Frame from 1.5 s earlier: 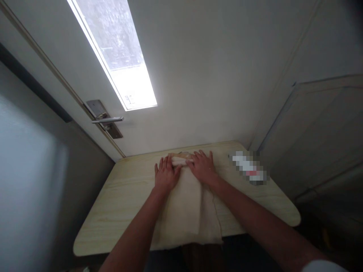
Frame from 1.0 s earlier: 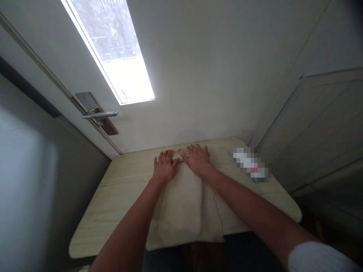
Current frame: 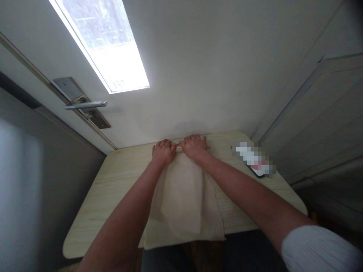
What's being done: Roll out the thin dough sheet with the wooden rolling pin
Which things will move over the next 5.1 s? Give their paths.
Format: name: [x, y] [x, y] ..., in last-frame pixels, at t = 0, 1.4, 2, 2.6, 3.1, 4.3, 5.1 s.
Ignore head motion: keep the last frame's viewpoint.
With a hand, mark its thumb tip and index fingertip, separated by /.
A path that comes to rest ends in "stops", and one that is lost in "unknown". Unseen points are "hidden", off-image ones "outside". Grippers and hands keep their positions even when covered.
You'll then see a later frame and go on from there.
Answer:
wooden rolling pin: [181, 148] [184, 146] [184, 150] [186, 156] [186, 167] [183, 177] [181, 161]
left hand: [175, 146]/[173, 144] [173, 143]/[174, 143] [174, 148]/[170, 140] [173, 160]/[167, 149] [168, 178]/[164, 163] [175, 169]/[173, 162] [174, 145]/[173, 143]

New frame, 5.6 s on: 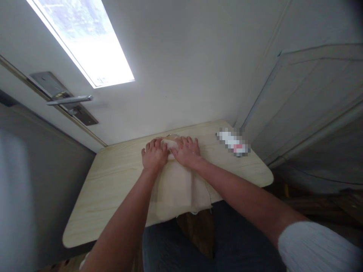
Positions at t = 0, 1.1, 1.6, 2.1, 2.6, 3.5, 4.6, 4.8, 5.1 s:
wooden rolling pin: [172, 156] [162, 178] [150, 168] [149, 168] [164, 174] [147, 168] [159, 172] [172, 184] [179, 188]
thin dough sheet: [178, 183] [172, 185] [166, 185] [168, 185] [168, 181] [168, 184] [171, 185] [171, 184] [174, 177]
left hand: [166, 146]/[163, 141] [157, 188]/[151, 179] [144, 172]/[141, 163] [145, 171]/[142, 162] [171, 193]/[161, 177] [146, 171]/[142, 163] [155, 179]/[154, 175] [165, 186]/[164, 181] [167, 200]/[163, 187]
right hand: [171, 147]/[176, 139] [165, 175]/[169, 158] [146, 156]/[151, 145] [145, 156]/[149, 146] unknown

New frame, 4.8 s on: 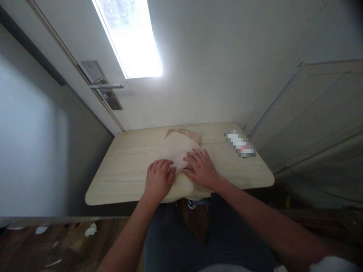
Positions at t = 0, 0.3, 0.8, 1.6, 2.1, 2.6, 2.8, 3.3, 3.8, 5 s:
wooden rolling pin: [179, 169] [185, 173] [217, 150] hidden hidden hidden [222, 155] [222, 155] [222, 155] [230, 154]
thin dough sheet: [178, 169] [182, 164] [179, 169] [176, 169] [178, 169] [182, 168] [188, 158] [180, 164] [183, 159] [192, 165]
left hand: [173, 169]/[172, 166] [173, 182]/[171, 171] [158, 163]/[151, 154] [166, 141]/[162, 141] [169, 147]/[162, 148] [157, 155]/[155, 156] [151, 146]/[147, 144] [167, 148]/[164, 150] [163, 143]/[161, 150] [162, 169]/[163, 168]
right hand: [183, 170]/[184, 160] [192, 177]/[193, 171] [222, 157]/[225, 156] [185, 139]/[188, 133] [189, 138]/[190, 141] [202, 129]/[202, 133] [214, 110]/[213, 115] [203, 124]/[203, 124] [205, 120]/[206, 117] [226, 155]/[227, 147]

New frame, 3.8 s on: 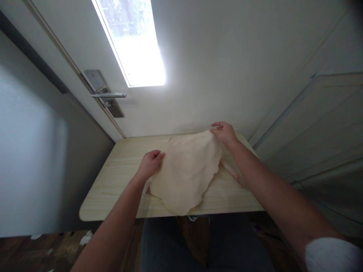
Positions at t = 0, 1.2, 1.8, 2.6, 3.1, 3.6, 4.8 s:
wooden rolling pin: [229, 169] [237, 169] [274, 174] [193, 168] [180, 171] [178, 189] [176, 175]
thin dough sheet: [186, 172] [195, 179] [197, 182] [179, 190] [180, 191] [180, 195] [181, 191]
wooden cutting board with metal handle: [180, 168] [182, 169] [186, 170] [181, 176] [181, 177] [179, 174] [179, 174]
left hand: [165, 154]/[162, 161] [163, 183]/[164, 182] [162, 180]/[162, 179] [161, 164]/[161, 163] [149, 170]/[148, 170] [162, 189]/[163, 178] [164, 166]/[163, 158]
right hand: [210, 130]/[212, 126] [233, 169]/[233, 160] [275, 184]/[277, 184] [200, 182]/[202, 184] [202, 182]/[201, 179] [195, 191]/[191, 184] [184, 163]/[184, 155]

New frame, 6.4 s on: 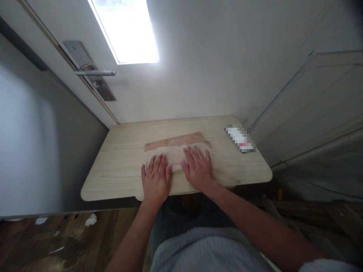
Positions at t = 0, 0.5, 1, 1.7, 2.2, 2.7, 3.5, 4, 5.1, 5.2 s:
wooden rolling pin: [176, 167] [175, 162] [174, 157] [176, 165] [180, 165] [180, 164] [194, 161] [195, 162] [202, 161] [202, 160]
thin dough sheet: [179, 173] [179, 173] [179, 172] [181, 172] [187, 170] [187, 169] [185, 171] stops
left hand: [170, 169]/[167, 156] [168, 158]/[166, 148] [167, 148]/[166, 141] [174, 167]/[170, 157] [173, 171]/[171, 163] [171, 170]/[170, 162] [185, 166]/[184, 160] [185, 167]/[184, 160] [199, 160]/[195, 148] [199, 158]/[195, 147]
right hand: [182, 162]/[184, 150] [181, 153]/[183, 143] [179, 145]/[181, 134] [180, 166]/[182, 155] [212, 152]/[214, 150] [213, 156]/[216, 157] [217, 159]/[218, 163] [221, 161]/[219, 160] [207, 157]/[208, 147] [207, 156]/[208, 145]

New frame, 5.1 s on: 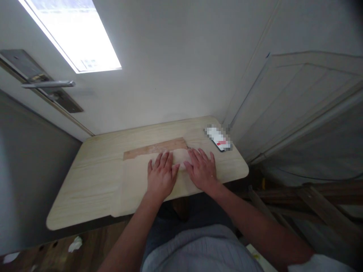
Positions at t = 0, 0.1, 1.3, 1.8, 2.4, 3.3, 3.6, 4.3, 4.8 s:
wooden rolling pin: [181, 167] [181, 166] [180, 155] [180, 152] [179, 150] [178, 147] [178, 147] [155, 179] [155, 173]
thin dough sheet: [167, 181] [167, 180] [168, 179] [169, 178] [169, 177] [169, 176] [171, 174] [162, 180] [163, 180]
left hand: [178, 166]/[175, 154] [178, 165]/[174, 153] [174, 145]/[171, 142] [172, 142]/[169, 142] [171, 137]/[169, 140] [169, 132]/[167, 137] [168, 127]/[166, 134] [142, 176]/[142, 165] [142, 167]/[141, 155]
right hand: [186, 163]/[188, 151] [186, 161]/[187, 149] [181, 144]/[184, 137] [180, 140]/[183, 138] [179, 137]/[183, 138] [180, 132]/[184, 135] [185, 149]/[186, 144] [162, 175]/[168, 171] [162, 159]/[166, 150]

